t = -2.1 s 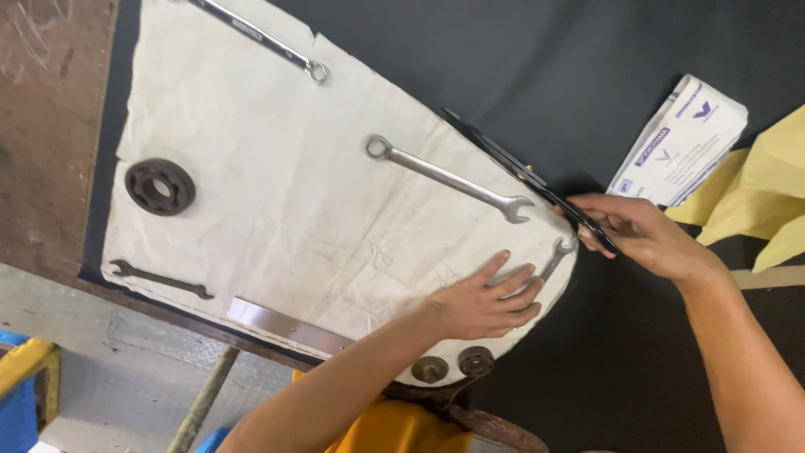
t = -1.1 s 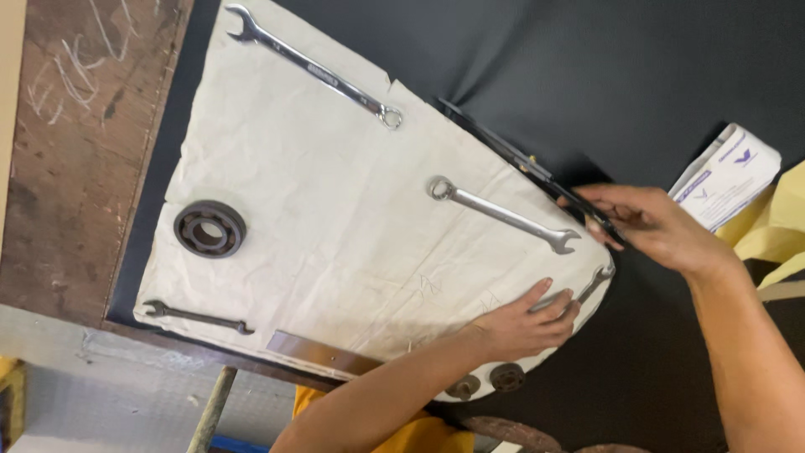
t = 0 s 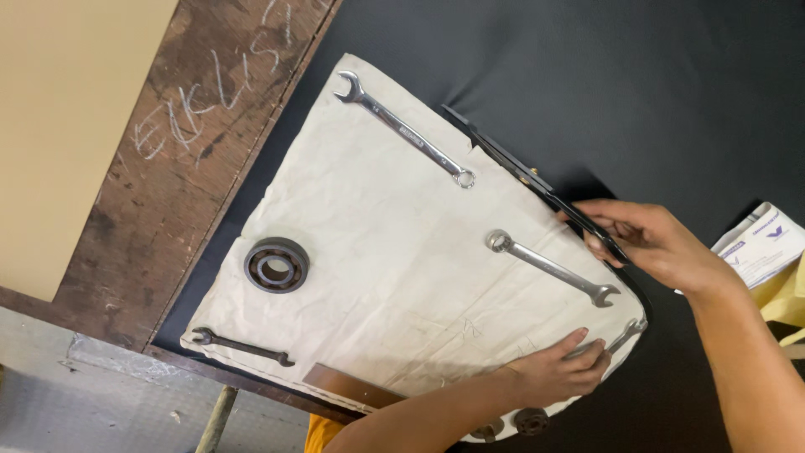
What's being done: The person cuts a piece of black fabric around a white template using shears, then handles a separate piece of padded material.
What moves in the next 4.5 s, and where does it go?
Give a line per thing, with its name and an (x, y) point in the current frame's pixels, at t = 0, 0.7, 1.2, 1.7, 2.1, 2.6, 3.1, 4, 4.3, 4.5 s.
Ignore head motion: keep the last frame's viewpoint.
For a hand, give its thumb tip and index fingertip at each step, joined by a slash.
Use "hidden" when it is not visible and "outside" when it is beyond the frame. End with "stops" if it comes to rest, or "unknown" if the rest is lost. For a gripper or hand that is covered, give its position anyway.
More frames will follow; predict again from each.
black tailor's shears: (538, 185) (500, 153) (490, 134) (503, 130) (666, 264) (512, 382) (512, 380) (537, 375) (545, 373) (547, 369)
left hand: (568, 389)/(596, 368) (581, 396)/(611, 371) (588, 401)/(617, 376) (591, 387)/(621, 364) (560, 326)/(572, 319) (383, 343)/(383, 336) (409, 367)/(403, 357) (452, 357)/(447, 345) (479, 370)/(473, 359) (490, 371)/(475, 358)
right hand: (598, 248)/(565, 211) (567, 222)/(534, 181) (555, 200)/(520, 170) (549, 200)/(521, 176) (656, 347)/(622, 314) (563, 427)/(537, 404) (553, 415)/(535, 400) (583, 408)/(562, 393) (594, 398)/(571, 383) (600, 399)/(574, 382)

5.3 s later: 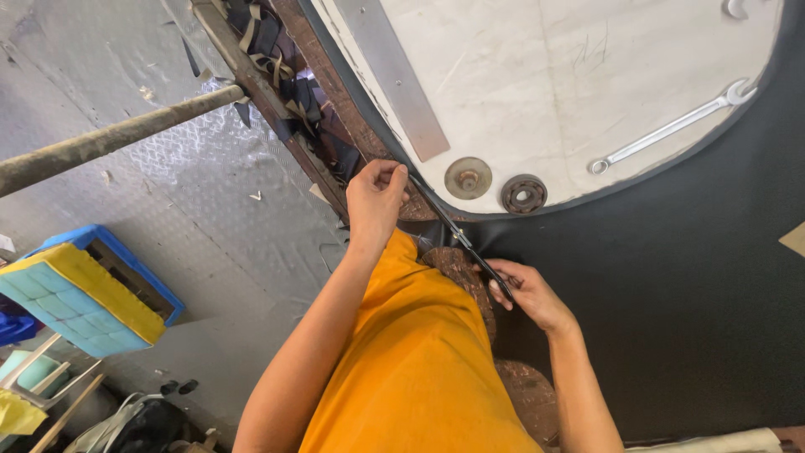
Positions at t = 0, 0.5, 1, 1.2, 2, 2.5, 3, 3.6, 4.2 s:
black tailor's shears: (460, 237) (462, 236) (464, 242) (462, 238) (453, 226) (446, 223) (439, 212) (427, 182) (419, 167)
thin black fabric offcut strip: (424, 230) (424, 232) (425, 230) (427, 230) (425, 230) (419, 230) (416, 225) (411, 204) (410, 203)
left hand: (403, 167)/(403, 169) (403, 166)/(404, 168) (402, 168)/(405, 169) (405, 167)/(407, 170) (408, 168)/(411, 171) (405, 169)/(407, 171) (406, 173)/(408, 175) (405, 178)/(408, 178) (406, 191)/(408, 193)
right hand: (493, 284)/(477, 266) (496, 290)/(480, 274) (497, 287)/(480, 274) (492, 285)/(478, 270) (482, 277)/(467, 259) (473, 273)/(459, 257) (464, 261)/(451, 246) (454, 243)/(442, 228) (447, 223)/(435, 210)

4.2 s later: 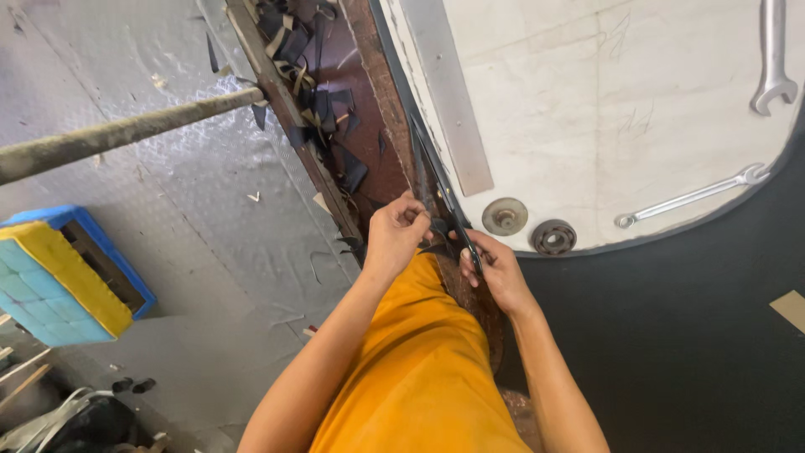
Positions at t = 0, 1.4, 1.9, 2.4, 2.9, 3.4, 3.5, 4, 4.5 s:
black tailor's shears: (445, 195) (417, 117) (402, 83) (395, 107) (691, 236) (664, 158) stops
small rusty ball bearing: (552, 238) (552, 238) (552, 238) (552, 238) (552, 238) (552, 238) (552, 238) outside outside
tan round disc weight: (504, 216) (504, 216) (504, 216) (504, 216) (504, 216) (504, 216) (560, 14) outside outside
thin black fabric offcut strip: (434, 229) (414, 206) (411, 202) (392, 190) (417, 125) hidden hidden hidden hidden
left hand: (426, 215)/(427, 217) (415, 225)/(417, 225) (406, 221)/(407, 221) (357, 211)/(359, 209) (368, 149)/(362, 131) (479, 81)/(500, 49) (494, 57)/(516, 30) outside outside
right hand: (464, 251)/(452, 236) (435, 167)/(422, 157) (419, 132)/(406, 125) (428, 149)/(413, 142) (632, 266)/(647, 252) (593, 163)/(624, 151) (561, 97)/(614, 73) outside outside

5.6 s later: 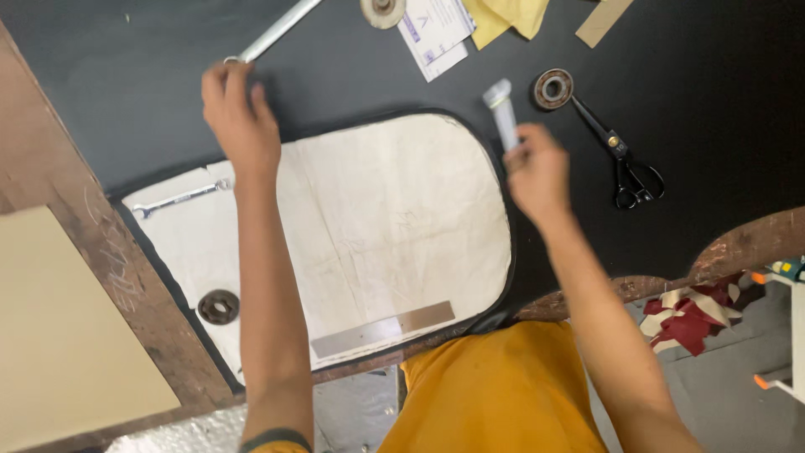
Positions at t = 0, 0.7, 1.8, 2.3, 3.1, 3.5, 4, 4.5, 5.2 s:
white paper template: (333, 245) (333, 245) (333, 245) (333, 245) (333, 245) (333, 245) (333, 245) (334, 259) (399, 393)
large silver combination wrench: (277, 30) (652, 423) stops
slim silver combination wrench: (506, 120) (629, 109) stops
shiny chrome combination wrench: (182, 198) (182, 198) (182, 198) (205, 142) hidden hidden (132, 75) stops
small dark open-ended wrench: (282, 334) (282, 334) (282, 334) (282, 334) (271, 353) (244, 321) (280, 198) stops
large dark ball bearing: (219, 307) (219, 285) (229, 18) stops
flat metal ruler: (382, 330) (383, 318) outside (549, 25) stops
left hand: (256, 93)/(250, 68) (243, 280)/(190, 291) (235, 109)/(227, 77) (199, 153)/(199, 150) (286, 362)/(280, 347) (253, 310)/(244, 302) (351, 226)/(275, 212) (296, 271)/(297, 264) (378, 419)/(354, 355)
right hand: (514, 157)/(517, 142) (407, 324)/(393, 304) outside (507, 150)/(507, 143) (467, 252)/(462, 240) (481, 270)/(476, 260) (495, 277)/(493, 264) (501, 270)/(497, 259) outside/(367, 400)

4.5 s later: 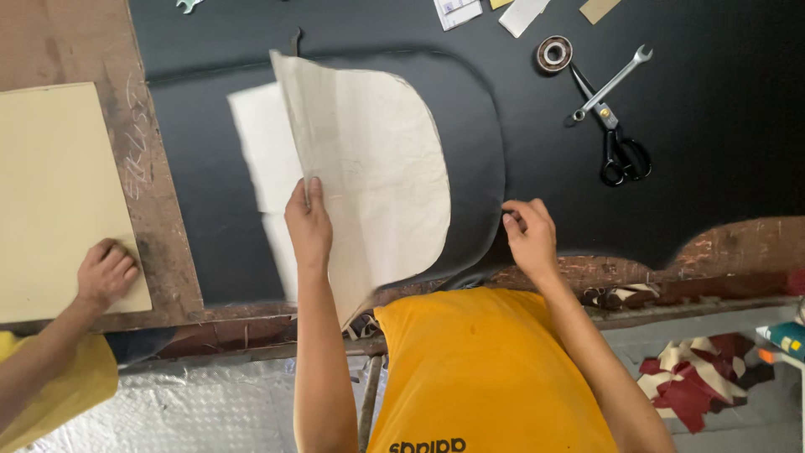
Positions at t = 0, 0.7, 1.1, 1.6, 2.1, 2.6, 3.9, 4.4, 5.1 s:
black tailor's shears: (606, 117) (606, 117) (606, 117) (606, 117) (606, 117) (606, 117) (606, 117) (606, 117) (542, 9)
white paper template: (346, 182) (359, 258) (517, 219) (531, 228) (517, 260) (604, 240) hidden hidden hidden
slim silver combination wrench: (613, 83) (613, 83) (613, 83) (613, 83) (613, 83) (613, 83) (613, 83) (613, 83) outside
small rusty ball bearing: (553, 54) (553, 54) (553, 54) (553, 54) (553, 54) (553, 54) (553, 54) (553, 54) outside
flat metal ruler: (525, 13) (525, 13) (525, 13) (525, 13) (525, 13) (525, 13) (525, 13) (525, 13) outside
left hand: (309, 180)/(311, 182) (365, 288)/(351, 194) (483, 252)/(460, 157) (540, 238)/(518, 154) (532, 268)/(574, 221) (646, 256)/(630, 221) (689, 191)/(686, 174) (483, 206)/(469, 194) outside
right hand: (504, 216)/(502, 204) (381, 355)/(357, 254) (613, 224)/(618, 194) (612, 212)/(637, 182) (557, 300)/(576, 256) (704, 262)/(706, 223) outside (574, 173)/(571, 150) (535, 4)/outside

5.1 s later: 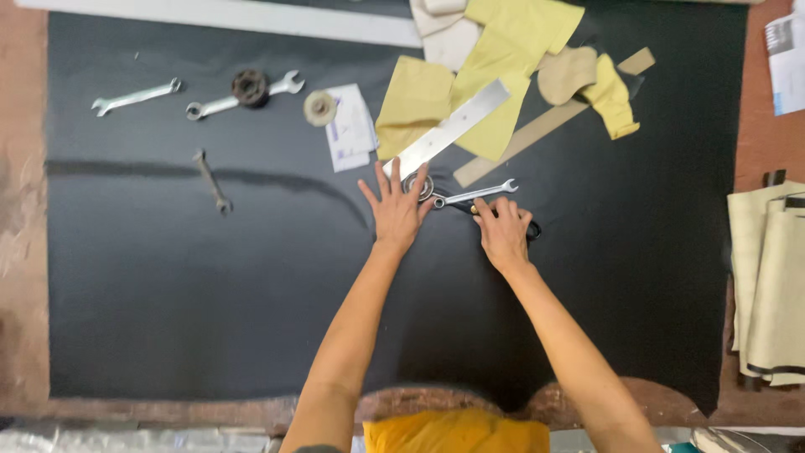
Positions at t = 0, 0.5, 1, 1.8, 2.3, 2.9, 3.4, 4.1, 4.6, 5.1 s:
black tailor's shears: (484, 214) (501, 106) (488, 116) (488, 116) (488, 116) (488, 116) hidden hidden hidden hidden
slim silver combination wrench: (475, 194) (488, 91) (476, 95) (476, 95) hidden hidden hidden hidden hidden hidden
small rusty ball bearing: (420, 187) (421, 119) (391, 120) (391, 120) hidden hidden hidden hidden hidden hidden
flat metal ruler: (445, 130) (396, 98) (378, 98) hidden hidden hidden hidden hidden hidden hidden
black fabric panel with rounded end: (214, 287) (214, 287) (214, 287) (442, 295) (584, 248) (624, 294) (647, 345) (647, 345) (614, 252) (785, 379)
large black fabric sheet: (478, 189) (478, 189) (478, 189) (478, 189) (478, 189) (484, 199) (473, 282) (427, 364) stops
folded mustard-yellow pattern piece: (415, 103) (433, 81) (428, 93) (428, 93) hidden hidden hidden hidden hidden hidden
large pale yellow pattern piece: (509, 63) (532, 37) (517, 62) (517, 62) hidden hidden hidden hidden hidden hidden
long tan cardboard strip: (553, 118) (558, 108) (525, 132) stops
left hand: (435, 199)/(425, 162) (445, 121)/(429, 87) (388, 305)/(339, 285) (610, 394)/(602, 368) (465, 374)/(431, 352) (530, 397)/(513, 367) outside outside (519, 440)/(496, 407) (434, 410)/(421, 387)
right hand: (477, 219)/(475, 201) (499, 113)/(494, 90) (439, 306)/(434, 291) (600, 318)/(596, 298) (796, 251)/(781, 235) (702, 291)/(709, 274) outside/(521, 435) (661, 360)/(657, 347) (780, 298)/outside (673, 304)/(721, 260)

